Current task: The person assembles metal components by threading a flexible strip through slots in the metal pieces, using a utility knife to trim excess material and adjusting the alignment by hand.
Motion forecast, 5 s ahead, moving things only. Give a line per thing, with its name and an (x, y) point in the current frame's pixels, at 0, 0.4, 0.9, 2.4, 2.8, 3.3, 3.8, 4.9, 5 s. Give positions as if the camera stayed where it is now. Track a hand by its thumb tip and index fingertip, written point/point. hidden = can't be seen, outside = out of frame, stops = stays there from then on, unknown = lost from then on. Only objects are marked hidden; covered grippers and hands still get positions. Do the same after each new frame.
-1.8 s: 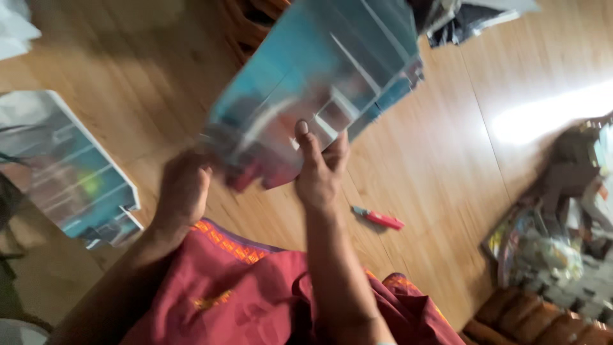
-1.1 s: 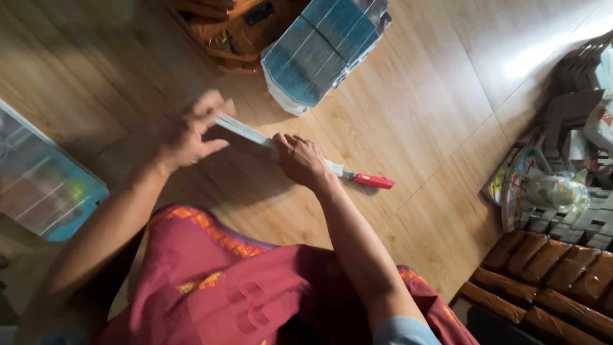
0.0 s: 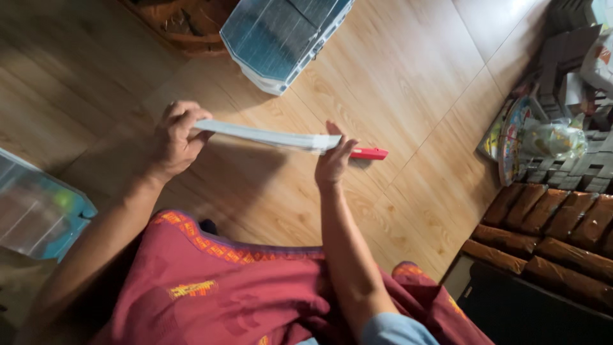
thin stack of shiny die-cut sheets: (268, 137) (272, 135) (262, 131) (245, 134) (248, 136) (251, 155) stops
black flexible strip: hidden hidden hidden hidden hidden (83, 163) (288, 114) (346, 136) (345, 136)
left hand: (208, 133)/(210, 117) (214, 131)/(213, 118) (201, 134)/(207, 116) (44, 138)/(19, 131) outside (243, 147)/(248, 142) (191, 120)/(192, 123) (260, 132)/(257, 130) (253, 114)/(252, 114)
right hand: (357, 143)/(333, 124) (355, 136)/(333, 125) (285, 147)/(285, 124) (252, 152)/(260, 127) (253, 151)/(260, 127) (236, 163)/(230, 128) (375, 112)/(377, 114) (279, 142)/(280, 140) (284, 141)/(284, 144)

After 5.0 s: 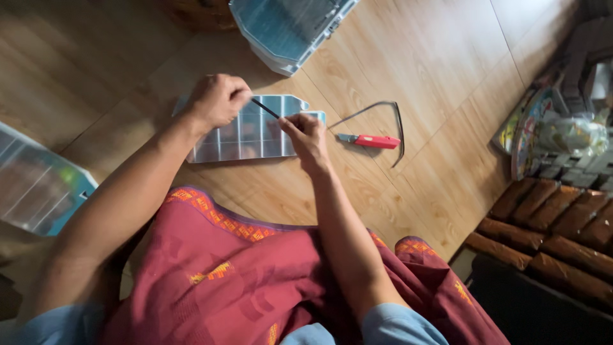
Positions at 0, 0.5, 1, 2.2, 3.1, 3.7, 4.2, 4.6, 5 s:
thin stack of shiny die-cut sheets: (249, 131) (252, 128) (252, 131) (291, 142) (247, 118) (245, 119) (246, 117) (256, 110) (252, 112)
black flexible strip: (345, 119) (337, 146) (339, 146) (392, 125) (318, 142) (320, 142) (255, 116) (265, 106) (325, 150)
left hand: (250, 93)/(249, 93) (252, 125)/(241, 86) (246, 123)/(237, 110) (275, 136)/(283, 121) (249, 129)/(252, 103) (248, 111)/(249, 105) (255, 119)/(256, 111) stops
right hand: (282, 122)/(282, 126) (286, 125)/(283, 127) (288, 126)/(286, 129) (295, 138)/(296, 117) (253, 120)/(254, 116) (259, 119)/(255, 107) (259, 110)/(258, 106) (262, 117)/(269, 88) (257, 121)/(257, 111)

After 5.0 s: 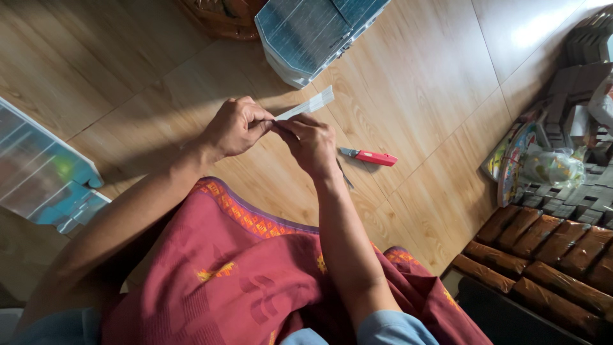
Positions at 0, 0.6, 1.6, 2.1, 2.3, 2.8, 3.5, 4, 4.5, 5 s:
black flexible strip: (337, 163) (331, 154) (326, 158) (277, 118) (275, 121) (276, 122) (281, 136) (294, 172) (309, 169) (308, 171)
left hand: (273, 124)/(275, 120) (271, 118)/(277, 115) (271, 118)/(275, 115) (272, 114)/(276, 111) (272, 112)/(274, 110) (260, 103)/(263, 110) (271, 129)/(272, 126) (278, 129)/(278, 122) (284, 123)/(278, 116) (284, 126)/(286, 123)
right hand: (274, 129)/(276, 119) (273, 130)/(270, 124) (273, 126)/(282, 108) (278, 126)/(282, 111) (276, 131)/(283, 119) (283, 137)/(284, 135) (287, 131)/(285, 122) (288, 130)/(294, 125) (286, 129)/(286, 136) (297, 123)/(298, 128)

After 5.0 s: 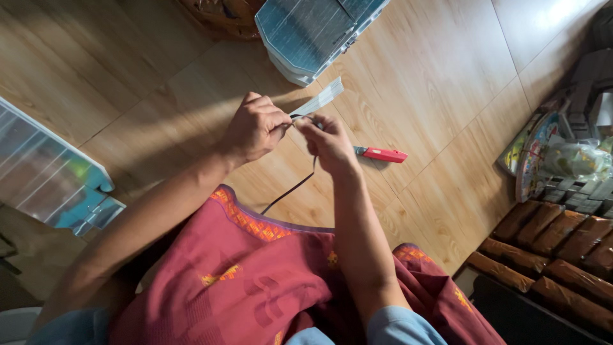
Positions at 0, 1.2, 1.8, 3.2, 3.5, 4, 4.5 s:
black flexible strip: (313, 171) (288, 172) (280, 170) (297, 176) (300, 167) (306, 143) (309, 107)
left hand: (288, 126)/(289, 123) (282, 109)/(279, 115) (277, 121)/(278, 110) (282, 130)/(276, 129) (281, 128)/(275, 128) (285, 130)/(285, 128) (285, 126)/(286, 124)
right hand: (301, 122)/(302, 127) (285, 129)/(289, 123) (287, 131)/(284, 121) (287, 127)/(293, 128) (295, 129)/(301, 133) (337, 99)/(327, 115) (379, 115)/(377, 96)

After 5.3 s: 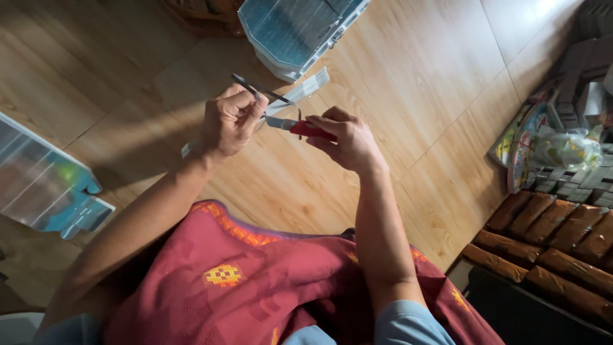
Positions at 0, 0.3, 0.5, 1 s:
black flexible strip: (259, 90) (259, 82) (261, 80) (273, 76)
red utility knife: (305, 128) (297, 124) (295, 121) (325, 131)
left hand: (265, 99)/(263, 105) (268, 105)/(266, 109) stops
right hand: (309, 140)/(307, 119) (304, 136)/(303, 114) (301, 133)/(301, 113) (330, 141)/(330, 125)

